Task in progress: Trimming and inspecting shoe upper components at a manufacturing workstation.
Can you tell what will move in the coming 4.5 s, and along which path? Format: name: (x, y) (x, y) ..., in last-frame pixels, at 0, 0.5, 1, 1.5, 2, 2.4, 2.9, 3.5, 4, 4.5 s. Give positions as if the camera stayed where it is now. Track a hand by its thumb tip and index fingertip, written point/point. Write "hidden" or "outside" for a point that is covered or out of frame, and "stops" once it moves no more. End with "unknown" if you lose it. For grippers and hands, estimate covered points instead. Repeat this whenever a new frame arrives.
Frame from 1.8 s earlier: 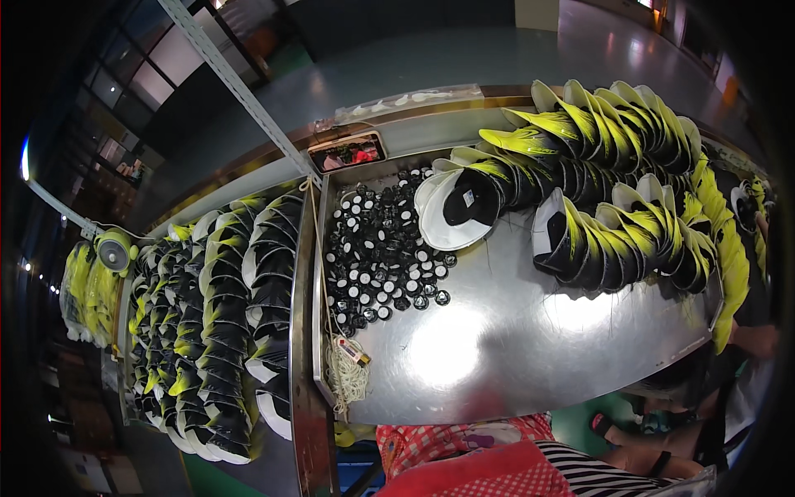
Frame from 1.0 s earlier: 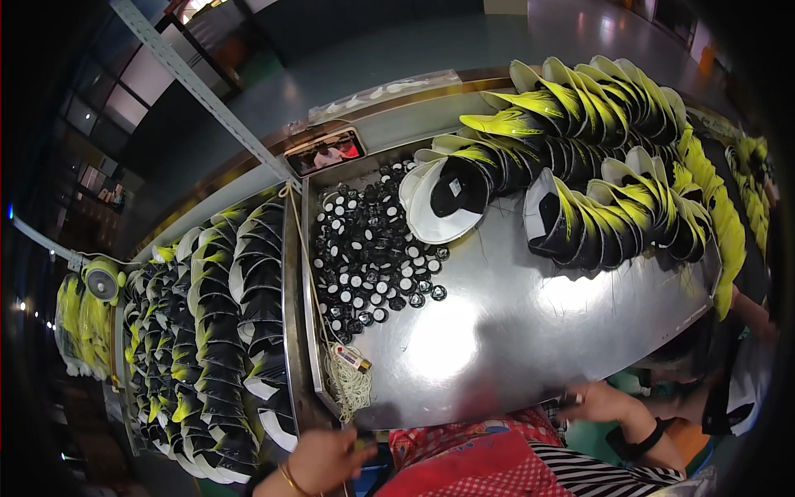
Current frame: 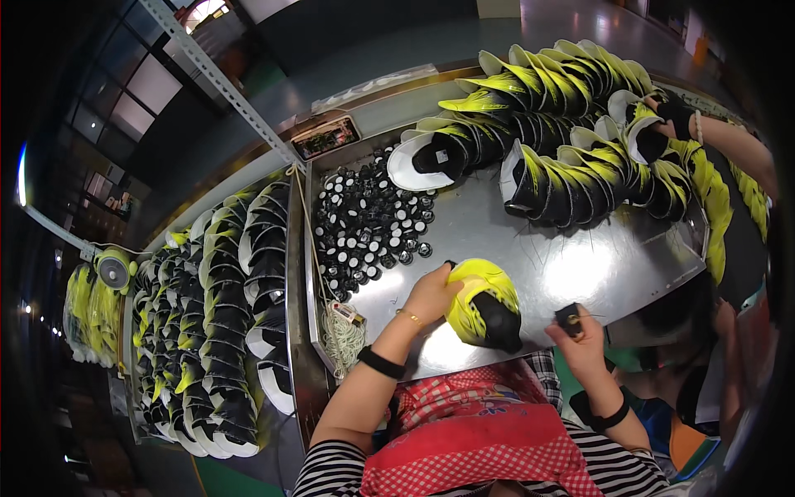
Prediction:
yellow and black shoe upper: (483, 304) (477, 297) (473, 294) (464, 292) (468, 289) (471, 290) (471, 286) (469, 284) (467, 291) (476, 293)
black round lacing dial: hidden (424, 246) (437, 289) (448, 296) (431, 289) (431, 291) (436, 292) (445, 293) (456, 310) (468, 311)
small black and yellow pliers: (573, 322) (643, 260) (494, 311) (474, 304) (487, 313) (470, 327) (468, 329) (471, 325) (484, 321) (509, 328)
left hand: (460, 282)/(453, 277) (426, 260)/(423, 255) (443, 292)/(439, 278) (452, 302)/(449, 287) (425, 295)/(428, 278) (421, 296)/(427, 282) (428, 295)/(435, 281) (438, 297)/(441, 287) (456, 320)/(445, 291) (476, 323)/(464, 288)
right hand: (548, 329)/(556, 325) (597, 255)/(599, 246) (492, 329)/(485, 325) (468, 308)/(473, 300) (459, 315)/(471, 312) (457, 320)/(480, 321) (459, 325)/(477, 322) (462, 325)/(484, 322) (467, 327)/(483, 318) (509, 332)/(502, 318)

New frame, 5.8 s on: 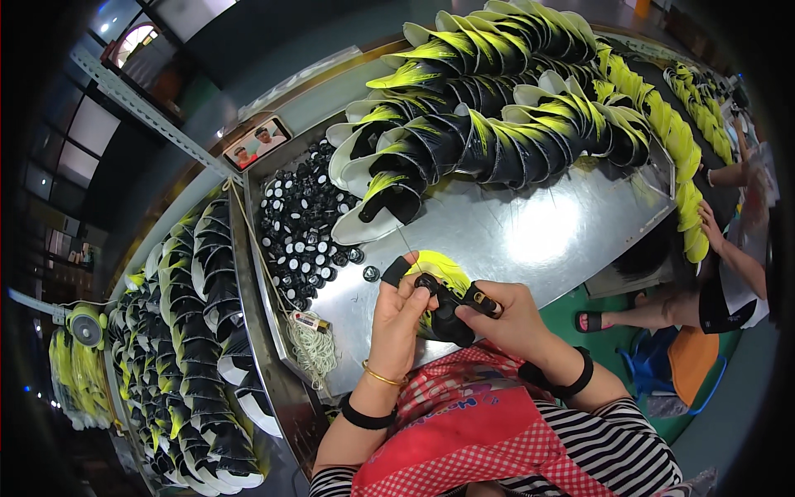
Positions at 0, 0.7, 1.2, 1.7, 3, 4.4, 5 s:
yellow and black shoe upper: (442, 296) (444, 296) (448, 297) (449, 298) (438, 295) (445, 295) (417, 289)
black round lacing dial: (426, 285) (429, 283) (437, 286) (439, 282) (442, 291) hidden hidden
small black and yellow pliers: (484, 303) (486, 300) (496, 292) (493, 296) (482, 285) (486, 280) (465, 326)
left hand: (425, 288)/(413, 256) (428, 286)/(419, 254) (439, 291)/(427, 255) (439, 284)/(427, 251) (442, 296)/(424, 265) (453, 275)/(446, 269) (451, 291)/(447, 281)
right hand: (461, 313)/(469, 309) (465, 311)/(467, 306) (470, 300)/(471, 300) (470, 304)/(473, 300) (459, 294)/(468, 295) (464, 278)/(456, 247) (457, 349)/(446, 287)

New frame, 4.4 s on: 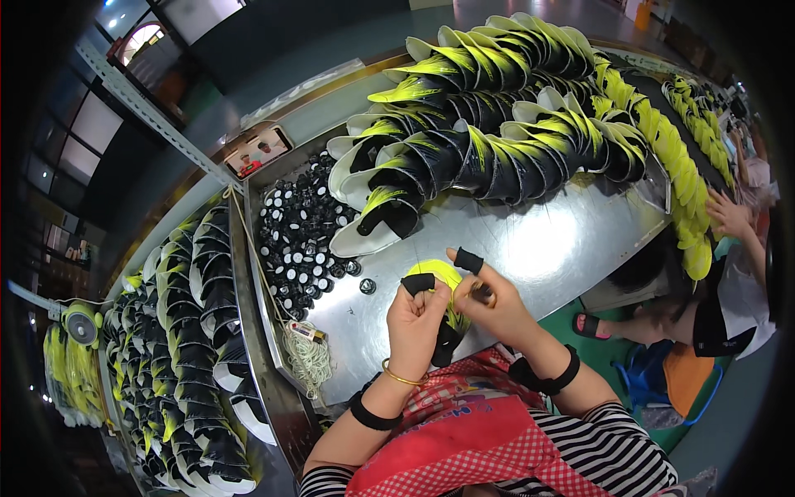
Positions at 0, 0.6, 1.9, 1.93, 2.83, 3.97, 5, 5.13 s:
yellow and black shoe upper: (441, 308) (413, 302) (439, 306) (440, 304) (451, 310) (447, 318) (450, 325) (450, 325)
small black and yellow pliers: (482, 294) (460, 339) (499, 278) (501, 277) (489, 299) (483, 309) stops
left hand: (449, 288)/(442, 282) (447, 305)/(444, 294) (462, 301)/(457, 296) (460, 302)/(455, 297) (451, 299)/(448, 295) (451, 300)/(448, 297) (462, 314)/(459, 311) (463, 314)/(458, 314)
right hand: (460, 292)/(453, 262) (452, 362)/(442, 300) (472, 283)/(477, 284) (475, 281)/(482, 282) (468, 306)/(464, 301) (486, 316)/(497, 303) (494, 301)/(499, 296) (489, 308)/(496, 300)

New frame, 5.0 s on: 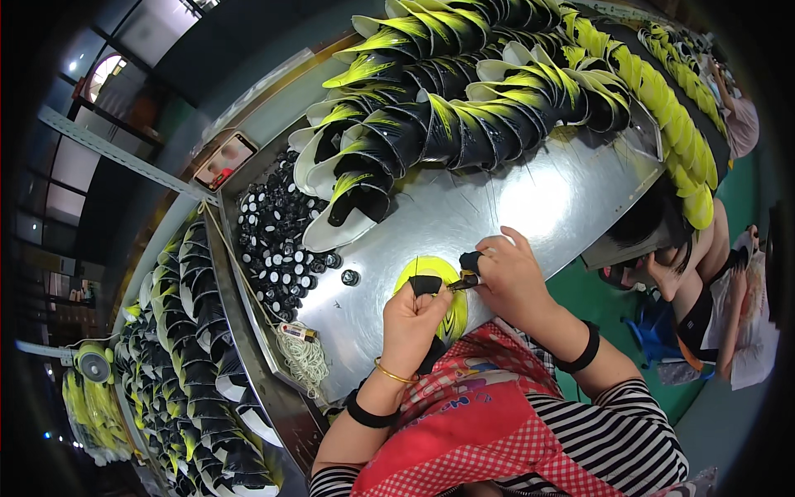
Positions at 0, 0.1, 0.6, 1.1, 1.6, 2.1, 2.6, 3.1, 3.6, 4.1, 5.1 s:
yellow and black shoe upper: (436, 308) (436, 309) (439, 316) (433, 312) (431, 309) (431, 307) (433, 304) (433, 316) (433, 300) (429, 284) (411, 283)
small black and yellow pliers: (467, 282) (467, 283) (478, 253) (476, 264) (475, 267) (484, 280) (461, 290) (469, 264) (480, 247) (459, 247) (453, 290)
left hand: (447, 295)/(443, 292) (448, 295)/(443, 296) (439, 293)/(450, 297) (441, 286)/(438, 282) (435, 283)/(433, 279) (435, 283)/(435, 278) (436, 282)/(432, 283) (442, 289)/(447, 292) (425, 275)/(442, 276) (432, 265)/(452, 269) (432, 296)/(442, 313)
right hand: (480, 277)/(484, 271) (477, 285)/(482, 276) (490, 253)/(492, 246) (450, 277)/(452, 270) (454, 273)/(457, 265) (453, 290)/(455, 283) (476, 287)/(475, 278) (483, 266)/(484, 260) (477, 246)/(472, 236) (457, 247)/(452, 235) (460, 269)/(438, 280)

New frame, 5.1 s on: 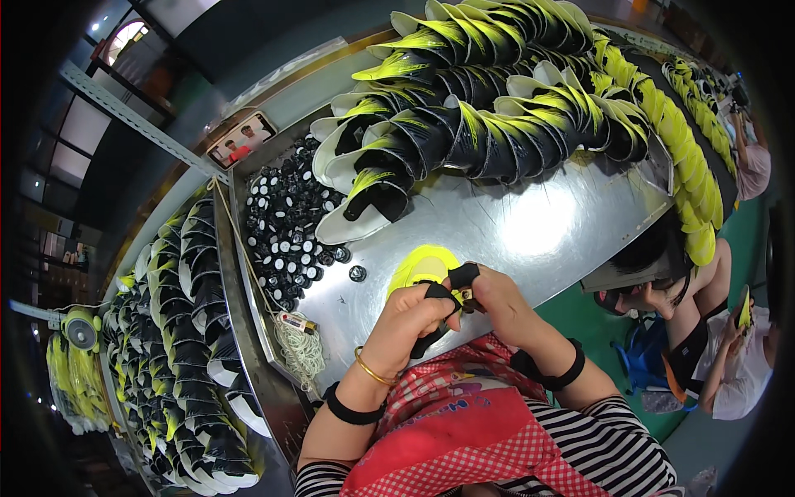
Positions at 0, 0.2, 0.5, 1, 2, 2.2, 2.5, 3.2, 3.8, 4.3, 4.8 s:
yellow and black shoe upper: (425, 287) (424, 288) (423, 289) (424, 289) (433, 319) (432, 308) (437, 298) (453, 280) (459, 272) (483, 261) (470, 281)
black round lacing dial: hidden hidden hidden hidden (415, 270) (411, 268) (431, 263) (484, 250) hidden hidden hidden
small black and yellow pliers: (465, 298) (461, 301) (463, 304) (465, 303) (466, 328) (469, 324) (430, 318) (514, 262) (530, 241) (555, 275) (532, 293)
left hand: (445, 302)/(452, 320) (451, 307)/(456, 326) (450, 309)/(455, 326) (450, 307)/(458, 323) (420, 274)/(419, 274) (415, 271)/(415, 269) (422, 262)/(424, 261) (402, 293)/(394, 276) (463, 301)/(463, 272) (453, 274)/(470, 264) (451, 287)/(468, 277)
right hand: (475, 279)/(451, 286) (474, 279)/(452, 291) (476, 281)/(456, 296) (475, 283)/(454, 292) (439, 344)/(450, 337) (440, 332)/(445, 306) (408, 340)/(426, 332) (483, 262)/(486, 241) (518, 231)/(513, 227) (527, 270)/(535, 249) (500, 294)/(504, 268)

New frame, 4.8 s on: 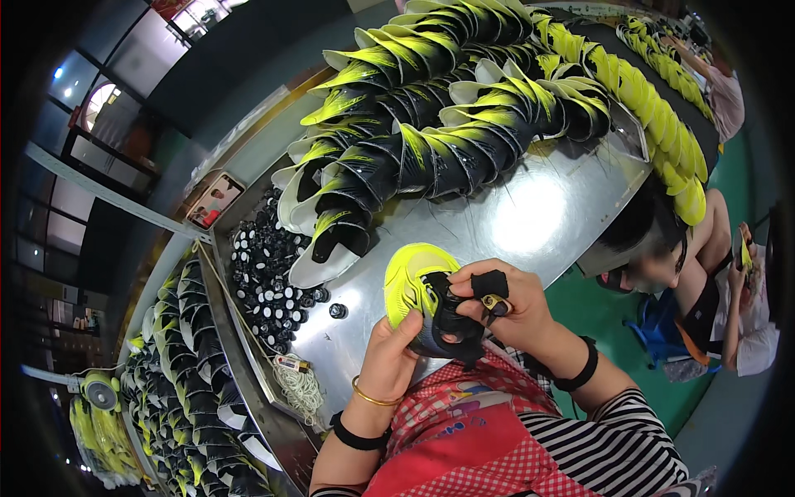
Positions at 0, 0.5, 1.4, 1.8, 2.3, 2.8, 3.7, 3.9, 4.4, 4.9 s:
yellow and black shoe upper: (430, 302) (412, 311) (247, 417) hidden hidden hidden hidden hidden hidden hidden
small black and yellow pliers: (494, 303) (479, 300) (415, 291) (311, 244) hidden hidden (427, 297) (424, 298) (423, 304) (410, 309)
yellow and black shoe upper: (329, 248) (329, 248) (329, 248) (326, 249) (381, 267) (436, 284) (450, 289) (446, 289) (444, 290) (429, 292)
left hand: (413, 311)/(431, 297) (419, 327)/(436, 307) (255, 401)/(268, 410) (270, 437)/(257, 434) (399, 398)/(385, 359) (392, 328)/(364, 314) (367, 299)/(349, 297) (361, 306)/(352, 301) (338, 316)/(325, 318) (348, 334)/(345, 305)
right hand: (462, 309)/(460, 284) (449, 298)/(450, 279) (396, 303)/(400, 305) (300, 255)/(325, 241) (429, 392)/(428, 386) (415, 337)/(418, 324) (414, 316)/(420, 309) (411, 318)/(420, 312) (412, 328)/(418, 323) (396, 328)/(416, 324)

